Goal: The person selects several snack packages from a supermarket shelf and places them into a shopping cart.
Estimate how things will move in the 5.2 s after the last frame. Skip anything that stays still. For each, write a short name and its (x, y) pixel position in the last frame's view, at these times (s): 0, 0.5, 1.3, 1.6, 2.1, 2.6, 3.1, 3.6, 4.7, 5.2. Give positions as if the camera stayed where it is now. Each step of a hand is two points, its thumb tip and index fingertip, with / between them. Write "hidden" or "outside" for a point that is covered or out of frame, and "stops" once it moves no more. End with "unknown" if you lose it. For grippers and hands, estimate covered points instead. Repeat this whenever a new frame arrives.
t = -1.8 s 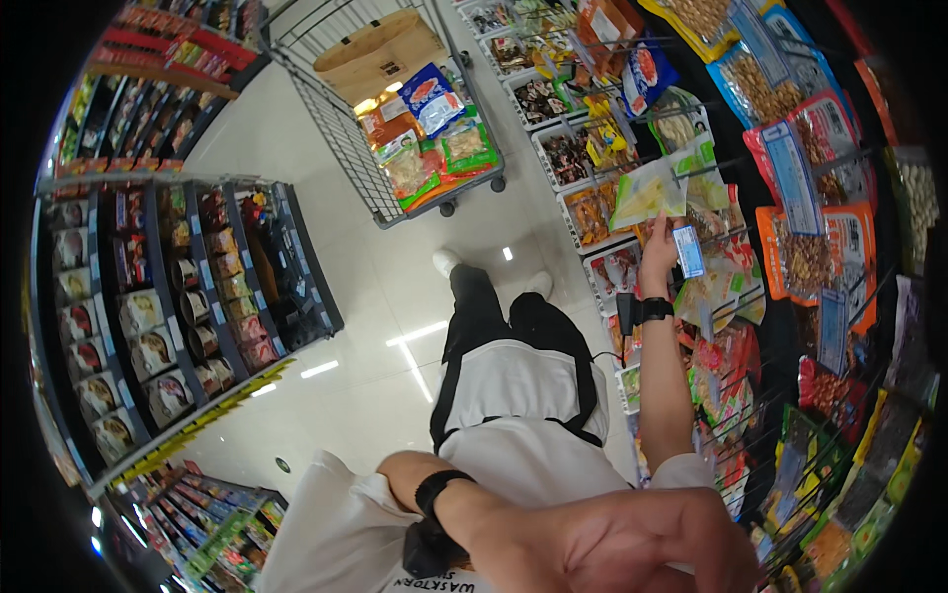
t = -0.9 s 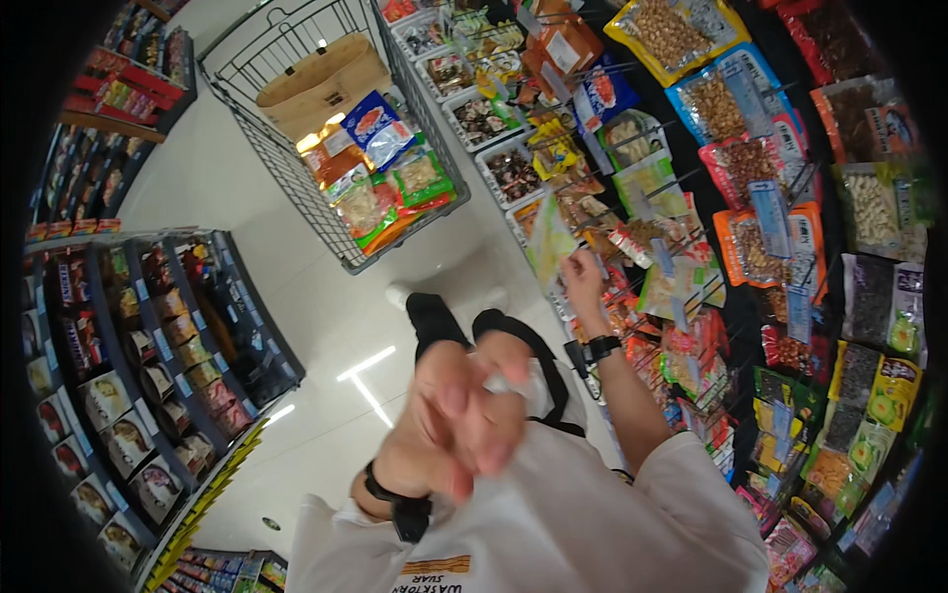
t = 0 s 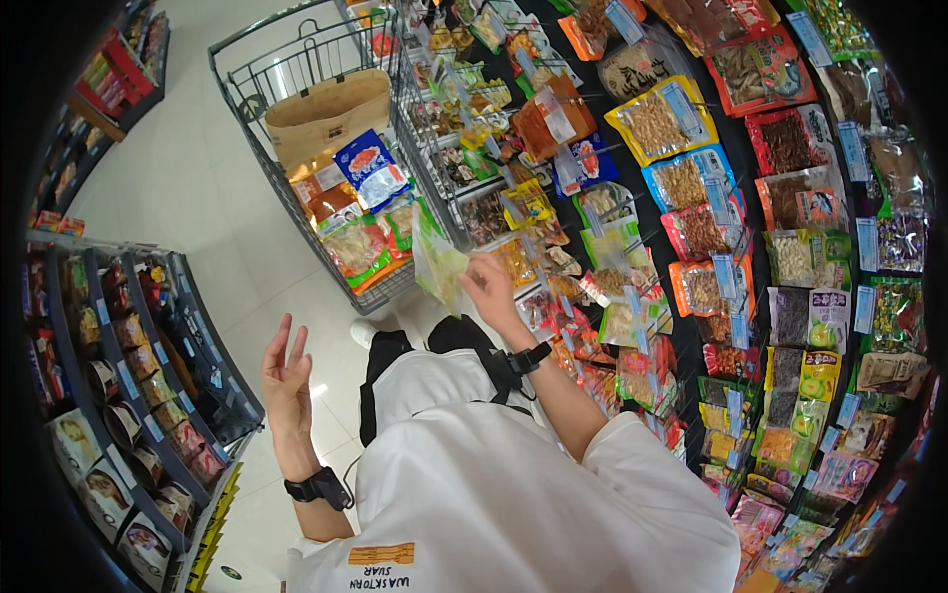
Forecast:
green and white packet of yellow bamboo shoots: (437, 259) (416, 250) (384, 270) (391, 271) (405, 276) (415, 270) (411, 270) (415, 281) (414, 277) (409, 274)
left hand: (309, 361)/(287, 327) (305, 343)/(285, 316) (361, 324)/(358, 308) (367, 330)/(361, 304) (381, 328)/(374, 299) (391, 344)/(383, 303) (386, 350)/(372, 303) (391, 358)/(378, 314) (402, 365)/(374, 311) (396, 357)/(366, 310)
right hand: (463, 278)/(468, 278) (444, 257)/(443, 256) (409, 288)/(400, 255) (411, 294)/(403, 259) (428, 301)/(415, 261) (443, 321)/(422, 280) (440, 338)/(419, 294) (438, 351)/(411, 309) (423, 359)/(404, 322) (423, 337)/(406, 313)

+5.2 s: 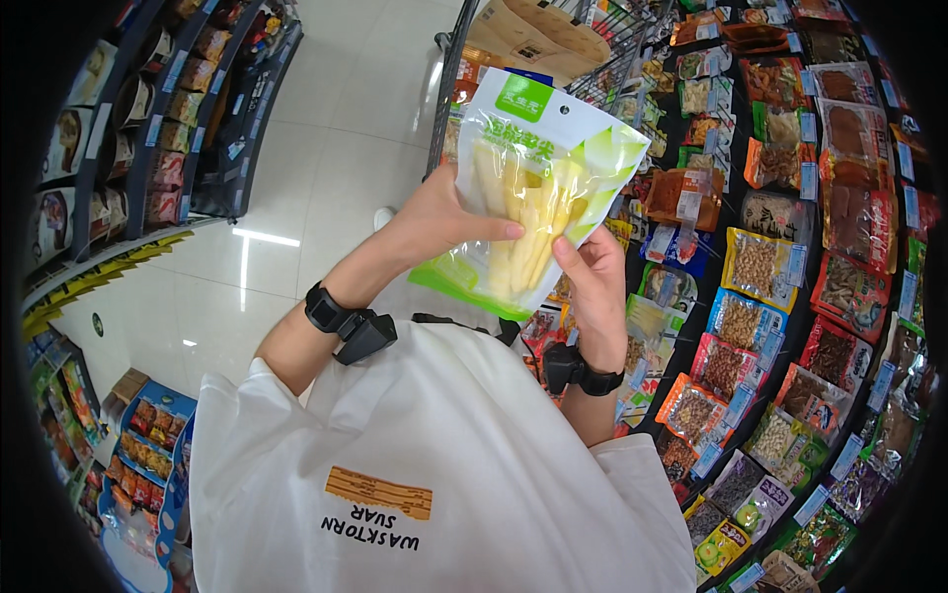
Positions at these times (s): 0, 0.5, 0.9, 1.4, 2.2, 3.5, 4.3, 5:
green and white packet of yellow bamboo shoots: (536, 194) (540, 204) (544, 208) (506, 230) (510, 190) stops
gray wire shopping cart: (526, 56) (526, 56) (526, 56) (526, 56) (515, 116) (511, 130) stops
left hand: (521, 236)/(516, 178) (530, 241)/(531, 193) (544, 241)/(544, 200) (504, 228)/(494, 207) (461, 217)/(461, 195) (400, 270)/(440, 239) (466, 304)/(469, 288) (432, 313)/(430, 298)
right hand: (558, 241)/(553, 212) (560, 251)/(550, 224) (568, 247)/(557, 226) (540, 237)/(551, 214) (538, 222)/(535, 214) (507, 289)/(523, 256) (606, 357)/(616, 367) (607, 365)/(613, 368)

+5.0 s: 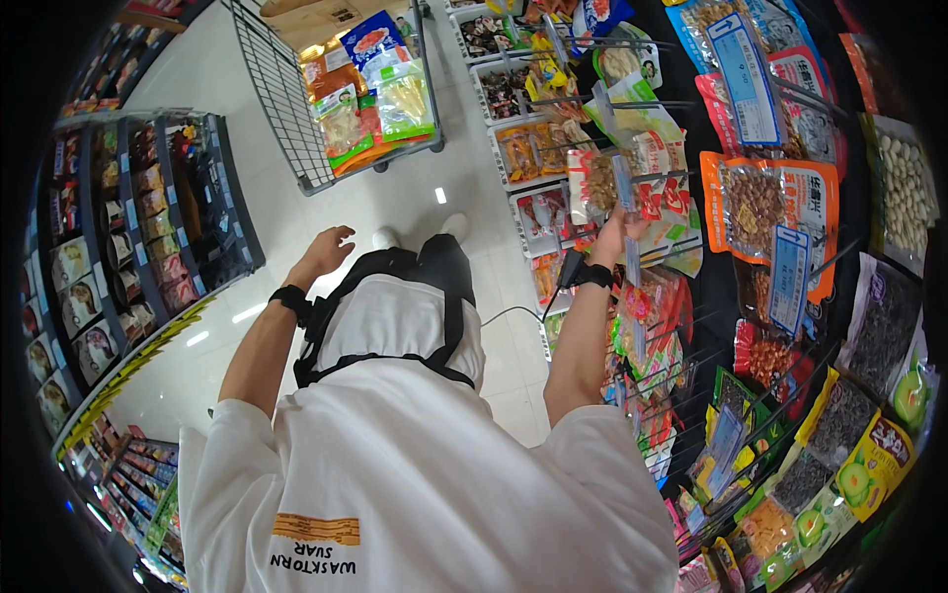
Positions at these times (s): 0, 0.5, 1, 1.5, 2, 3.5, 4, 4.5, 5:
red and white packet of brown peanuts: (615, 185) (555, 194) (374, 227) (161, 331) (250, 327) (245, 264) (320, 242) (335, 216) (344, 136)
left hand: (352, 246)/(353, 234) (338, 245)/(340, 235) (327, 231)/(330, 209) (210, 287)/(220, 285) (242, 295)/(274, 268) (233, 279)/(250, 252) (249, 267)/(262, 254) (286, 259)/(299, 246) (326, 170)/(318, 163)
right hand: (621, 206)/(638, 209) (581, 214)/(590, 214) (431, 230)/(444, 222) (326, 278)/(329, 259) (302, 278)/(291, 261) (297, 256)/(321, 228) (344, 252)/(371, 225) (352, 222)/(372, 201) (352, 130)/(363, 118)

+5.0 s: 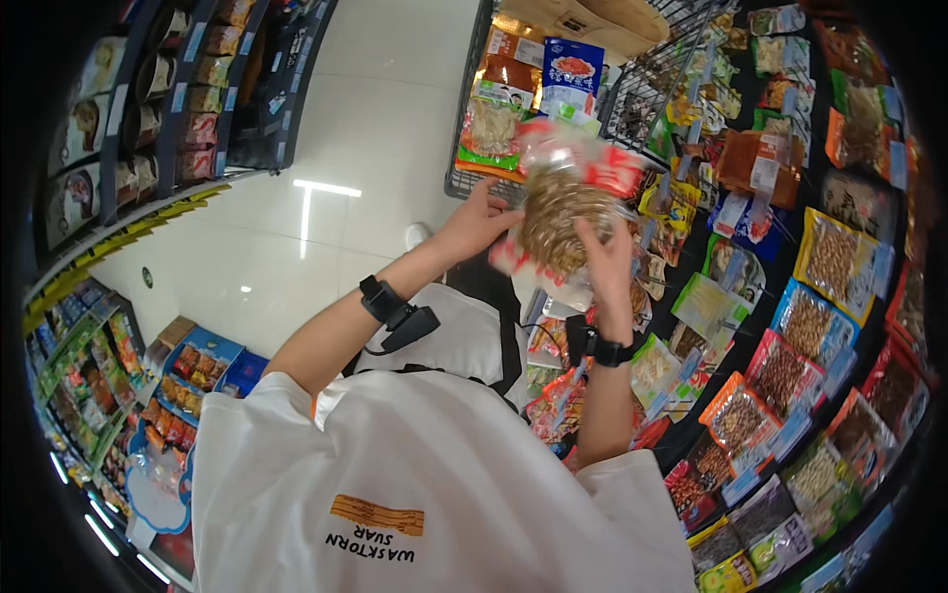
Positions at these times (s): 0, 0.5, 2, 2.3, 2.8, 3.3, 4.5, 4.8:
red and white packet of brown peanuts: (566, 211) (502, 167) (485, 156) stops
green and white packet of peanuts and bamboo shoots with orange lettering: (656, 371) (656, 371) (656, 371) (656, 371) (656, 371) (662, 377) (557, 411) (530, 418)
gray wire shopping cart: (555, 67) (555, 67) (535, 97) (543, 90) stops
left hand: (519, 218)/(495, 184) (499, 162)/(476, 157) (460, 278)/(470, 232) (453, 289)/(470, 244) (471, 263)/(476, 242) (521, 289)/(524, 281) (526, 410)/(530, 384) (486, 424)/(497, 397)
right hand: (585, 222)/(593, 212) (523, 168)/(537, 156) (522, 277)/(541, 247) (520, 286)/(543, 260) (611, 366)/(621, 366) (637, 368)/(642, 369) (560, 412)/(557, 393) (516, 425)/(531, 399)

